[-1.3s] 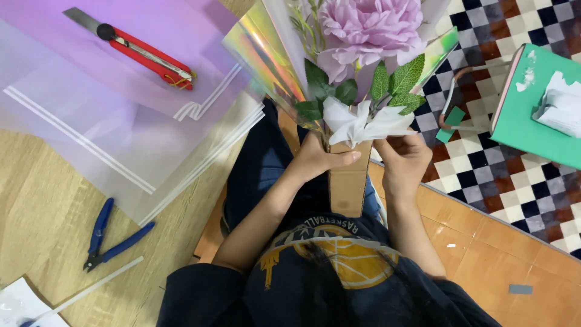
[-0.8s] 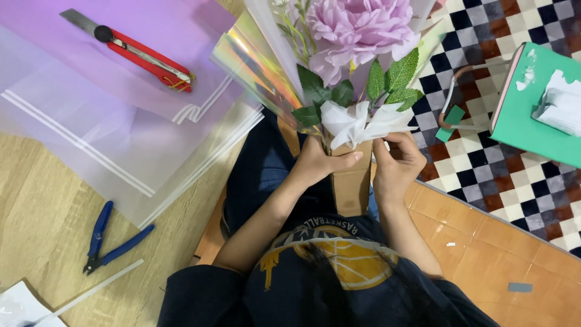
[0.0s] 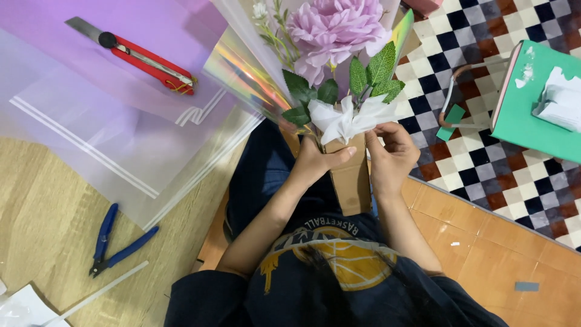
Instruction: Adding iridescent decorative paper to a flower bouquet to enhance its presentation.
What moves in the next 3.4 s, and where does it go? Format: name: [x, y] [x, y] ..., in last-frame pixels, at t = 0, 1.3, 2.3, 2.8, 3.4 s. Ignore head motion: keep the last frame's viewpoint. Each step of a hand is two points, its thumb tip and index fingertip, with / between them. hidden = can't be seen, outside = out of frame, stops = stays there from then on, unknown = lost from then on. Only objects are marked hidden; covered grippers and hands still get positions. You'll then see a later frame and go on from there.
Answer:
purple flower bouquet with iridescent wrap and cardboard base: [338, 89] [344, 87] [338, 76] [336, 78] [353, 89]
left hand: [355, 151]/[335, 118] [356, 153]/[338, 114] [351, 136]/[312, 100] [352, 138]/[327, 110] [359, 158]/[342, 122]
right hand: [368, 129]/[375, 126] [367, 132]/[373, 131] [334, 160]/[378, 123] [335, 166]/[368, 132] [365, 147]/[378, 135]

